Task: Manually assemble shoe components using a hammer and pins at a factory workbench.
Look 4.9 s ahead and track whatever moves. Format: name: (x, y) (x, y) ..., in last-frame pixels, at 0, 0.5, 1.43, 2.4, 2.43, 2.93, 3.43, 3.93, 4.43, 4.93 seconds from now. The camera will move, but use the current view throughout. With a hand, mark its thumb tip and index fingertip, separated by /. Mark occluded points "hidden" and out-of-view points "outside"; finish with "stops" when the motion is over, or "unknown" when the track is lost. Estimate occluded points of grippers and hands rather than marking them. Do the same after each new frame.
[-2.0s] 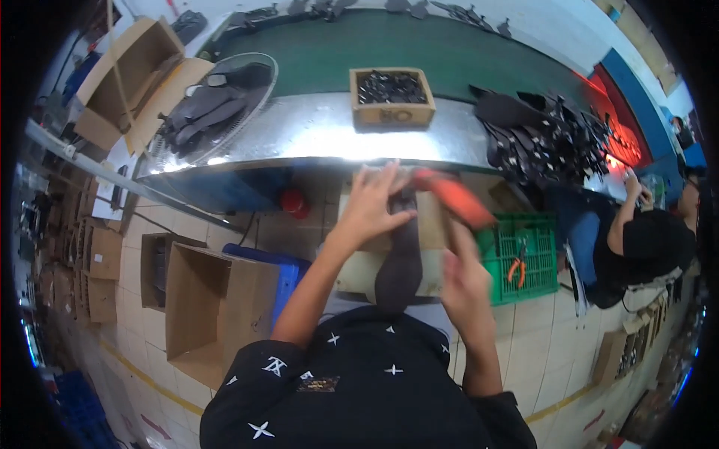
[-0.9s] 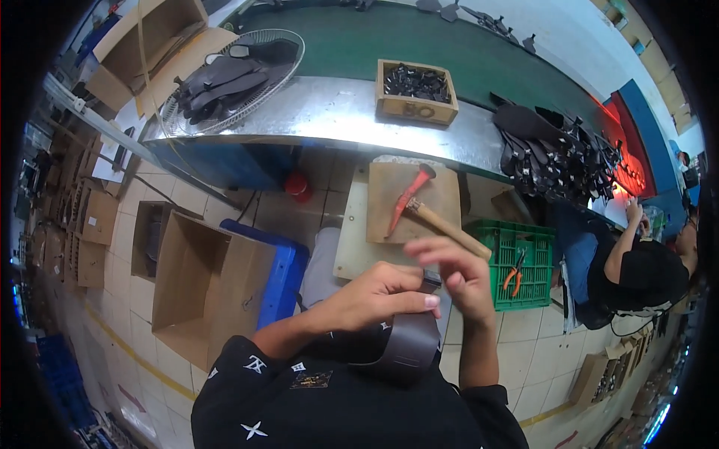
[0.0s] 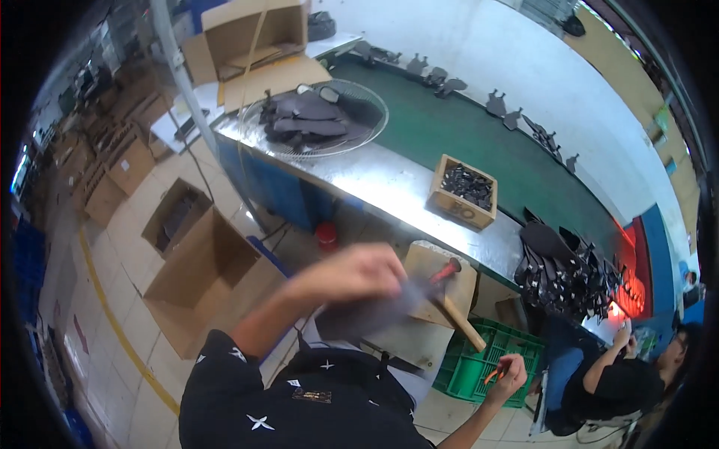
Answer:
black heeled shoe sole: hidden hidden hidden (611, 274) (611, 274) (672, 284) (365, 311) (325, 313) (379, 320) (334, 333)
black heeled shoe sole with white patch: hidden hidden hidden hidden hidden (627, 300) (528, 333) (526, 336) (535, 355) (505, 239)
black heeled shoe sole: hidden hidden hidden hidden hidden hidden (571, 300) (549, 346) (573, 375) hidden
left hand: (396, 286)/(400, 275) (494, 164)/(498, 158) (547, 226)/(548, 226) (612, 258)/(601, 253) (613, 272)/(601, 266) (656, 200)/(659, 196) (368, 228)/(372, 224) (333, 230)/(348, 226) (368, 240)/(376, 245) (320, 250)/(337, 250)
right hand: (517, 359)/(501, 363) (428, 362)/(419, 367) (435, 341)/(429, 345) (432, 340)/(426, 344) (432, 340)/(426, 344) (451, 341)/(448, 341) (540, 337)/(539, 317) (524, 342)/(518, 339) (542, 368)/(543, 361) (510, 226)/(523, 224)

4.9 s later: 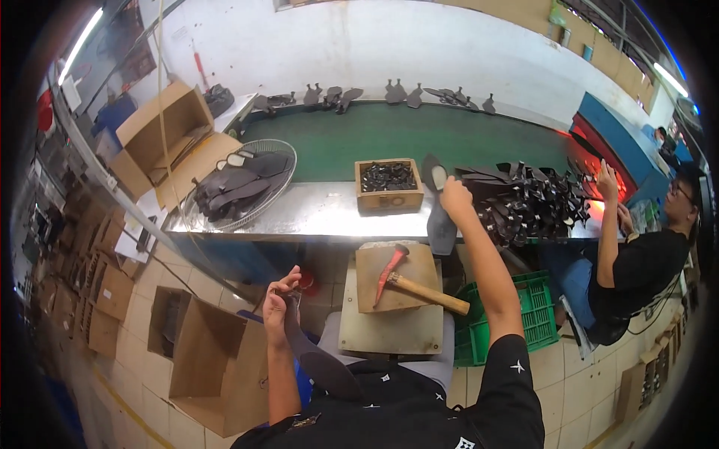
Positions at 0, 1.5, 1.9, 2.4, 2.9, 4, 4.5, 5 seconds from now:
red-headed hammer with wooden handle: (409, 286) (510, 318) (482, 266) (455, 257) (407, 253) (423, 274) (446, 265) (404, 286)
black heeled shoe sole: (315, 357) (410, 282) (410, 282) (391, 301) (396, 307) (398, 310) (395, 307) (384, 367)
small black heel tip with pin: hidden (429, 217) (437, 287) (427, 262) (396, 260) (396, 266) (394, 271) (404, 333)
left hand: (270, 294)/(286, 289) (421, 224)/(422, 220) (425, 294)/(421, 293) (405, 259)/(394, 237) (400, 271)/(396, 259) (396, 281)/(376, 232) (391, 283)/(391, 273) (399, 349)/(404, 357)
right hand: (441, 192)/(452, 184) (482, 321)/(478, 309) (445, 285)/(438, 273) (433, 270)/(434, 267) (405, 266)/(406, 255) (420, 294)/(426, 268) (440, 286)/(443, 264) (408, 343)/(398, 326)

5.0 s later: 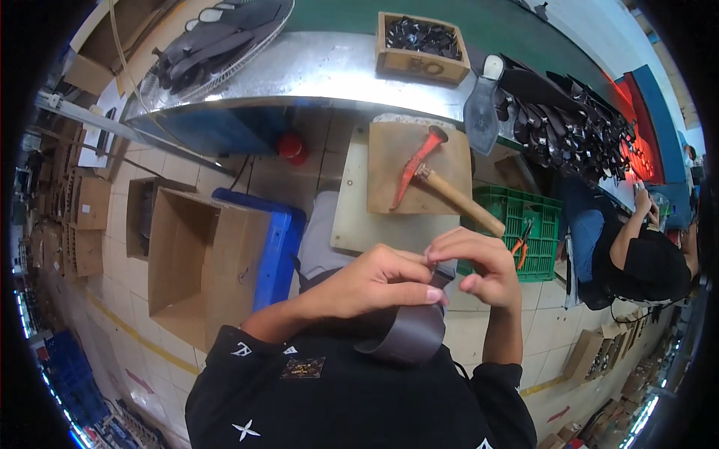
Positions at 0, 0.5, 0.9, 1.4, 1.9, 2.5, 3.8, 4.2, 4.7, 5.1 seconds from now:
red-headed hammer with wooden handle: (439, 185) (439, 185) (439, 185) (439, 185) (436, 184) (492, 304) (545, 238) (496, 158) (455, 145) (441, 152)
black heeled shoe sole: (416, 323) (386, 274) (213, 21) hidden hidden hidden hidden hidden hidden hidden
black heeled shoe sole with white patch: (484, 106) (484, 106) (484, 106) (474, 100) (427, 101) (400, 190) (427, 203) (409, 202) (412, 209) (411, 211)
small black heel tip with pin: hidden hidden hidden hidden hidden hidden (484, 213) (454, 147) (429, 143) (431, 146)
left hand: (436, 296)/(435, 302) (393, 263)/(408, 236) (224, 14)/(230, 11) (480, 104)/(461, 76) (437, 63)/(449, 72) (418, 106)/(401, 109) (454, 217)/(465, 205) (429, 151)/(429, 135) (426, 165)/(426, 144) (427, 161)/(426, 144)
right hand: (452, 291)/(437, 257) (561, 225)/(543, 233) (532, 265)/(517, 266) (505, 274)/(493, 275) (419, 202)/(452, 169) (481, 298)/(484, 287) (490, 227)/(494, 209) (461, 157)/(464, 142) (440, 154)/(444, 140) (453, 162)/(451, 148)

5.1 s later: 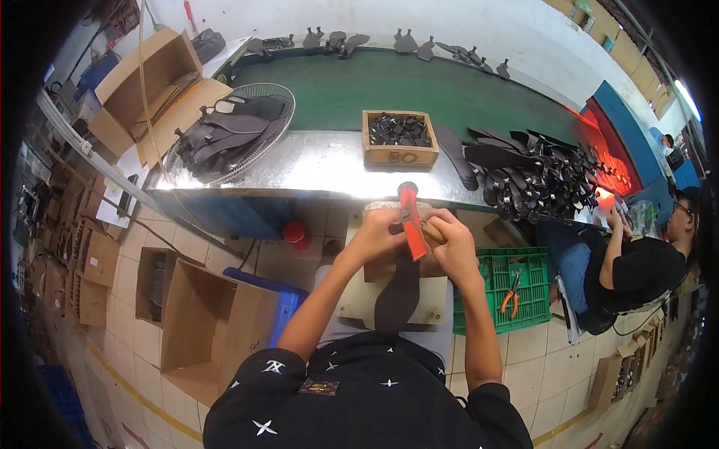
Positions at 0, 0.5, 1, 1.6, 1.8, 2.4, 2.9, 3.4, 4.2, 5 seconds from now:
red-headed hammer with wooden handle: (419, 227) (450, 223) (445, 243) (481, 247) (462, 263) (482, 249) (425, 257) stops
black heeled shoe sole with white patch: (402, 278) (403, 278) (403, 282) (402, 280) (405, 279) (405, 283) (399, 360) (421, 359) (405, 342) (241, 126)
small black heel tip with pin: (413, 223) (415, 226) (414, 227) (413, 229) (417, 228) (418, 240) (419, 314) (438, 322) (420, 296) hidden
left hand: (411, 235)/(409, 222) (412, 235)/(416, 221) (412, 237)/(416, 226) (409, 242)/(405, 200) (411, 243)/(402, 189) (410, 248)/(409, 239) (415, 331)/(405, 344) (433, 334)/(438, 351) (421, 307)/(424, 322) (255, 177)/(224, 163)
right hand: (431, 234)/(428, 222) (441, 242)/(441, 222) (445, 262)/(450, 237) (473, 268)/(481, 237) (450, 277)/(462, 247) (470, 266)/(479, 237) (416, 299)/(409, 270) (469, 316)/(418, 323) (442, 294)/(401, 298) (548, 144)/(551, 144)

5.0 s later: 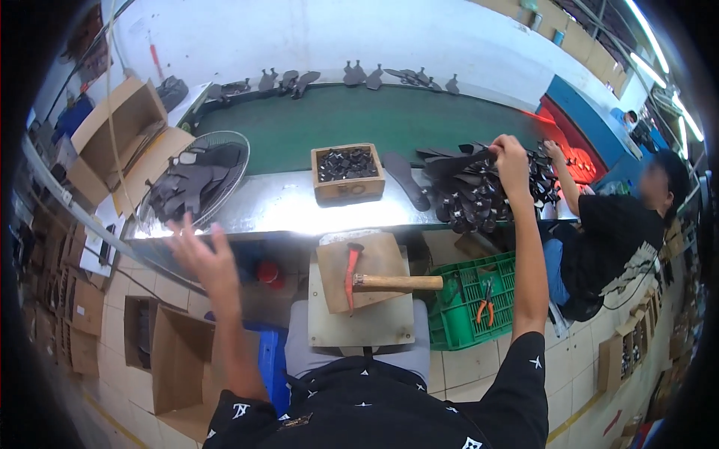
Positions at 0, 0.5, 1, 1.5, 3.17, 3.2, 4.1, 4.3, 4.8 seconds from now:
red-headed hammer with wooden handle: (380, 282) (380, 282) (422, 263) (443, 347) (464, 261) (464, 262) (406, 226) (378, 226) (362, 237)
black heeled shoe sole: (461, 162) (343, 265) (359, 299) (348, 290) (347, 258) (347, 258) (355, 294) (369, 294) (370, 299)
small black heel tip with pin: hidden hidden hidden hidden (398, 278) (398, 279) (376, 239) (360, 239) (362, 243)
left hand: (213, 225)/(186, 214) (356, 282)/(344, 230) (361, 237)/(352, 222) (361, 234)/(345, 212) (385, 284)/(374, 239) (384, 283)/(375, 240) (362, 246)/(360, 236) (364, 250)/(361, 238) (364, 253)/(360, 242)
right hand: (490, 151)/(494, 150) (392, 271)/(413, 202) (441, 287)/(447, 261) (421, 340)/(426, 328) (410, 285)/(407, 272) (409, 285)/(406, 273) (382, 247)/(383, 242) (369, 243)/(370, 236) (371, 250)/(370, 236)

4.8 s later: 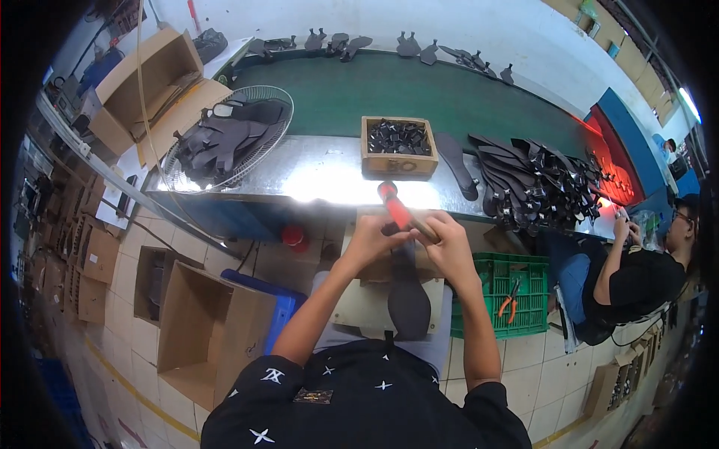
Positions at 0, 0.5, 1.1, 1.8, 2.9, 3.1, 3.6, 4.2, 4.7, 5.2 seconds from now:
red-headed hammer with wooden handle: (411, 219) (451, 243) (461, 250) (404, 251) (403, 261) stops
black heeled shoe sole: (407, 284) (406, 280) (406, 282) (396, 357) (394, 415) (392, 399) (399, 367) (459, 355) (403, 303) (236, 130)
small black heel tip with pin: (408, 223) (409, 227) (405, 229) (412, 307) (436, 369) (427, 353) (457, 342) (487, 329) (434, 250) hidden
left hand: (409, 235)/(406, 222) (407, 235)/(409, 225) (403, 251)/(394, 197) (411, 326)/(403, 334) (414, 395)/(411, 394) (412, 374)/(392, 376) (406, 333)/(418, 337) (427, 397)/(453, 383) (388, 329)/(406, 307) (240, 185)/(238, 175)
right hand: (418, 234)/(420, 219) (451, 274)/(457, 245) (460, 282)/(471, 244) (421, 274)/(414, 246) (440, 388)/(422, 357) (427, 368)/(407, 333) (418, 325)/(409, 320) (474, 344)/(490, 299) (493, 305)/(507, 267) (511, 303)/(507, 294)

